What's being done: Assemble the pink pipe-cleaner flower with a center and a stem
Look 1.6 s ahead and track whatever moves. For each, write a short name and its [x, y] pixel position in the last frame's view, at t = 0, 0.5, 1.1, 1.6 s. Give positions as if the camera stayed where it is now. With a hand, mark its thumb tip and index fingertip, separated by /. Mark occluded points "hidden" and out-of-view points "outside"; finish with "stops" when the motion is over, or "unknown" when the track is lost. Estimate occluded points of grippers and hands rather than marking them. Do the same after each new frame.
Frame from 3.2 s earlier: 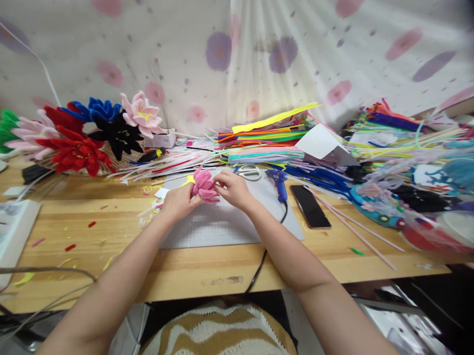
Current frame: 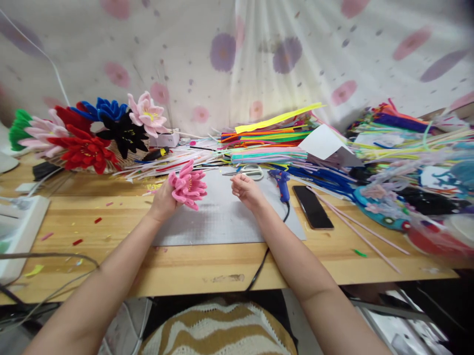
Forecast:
pink pipe-cleaner flower: [188, 185] [188, 189] [190, 177] [197, 180]
left hand: [192, 197]/[187, 179] [190, 199]/[182, 188] [189, 186]/[183, 191] [201, 197]/[192, 196]
right hand: [233, 179]/[236, 183] [225, 185]/[230, 190] [223, 182]/[231, 191] [224, 186]/[229, 194]

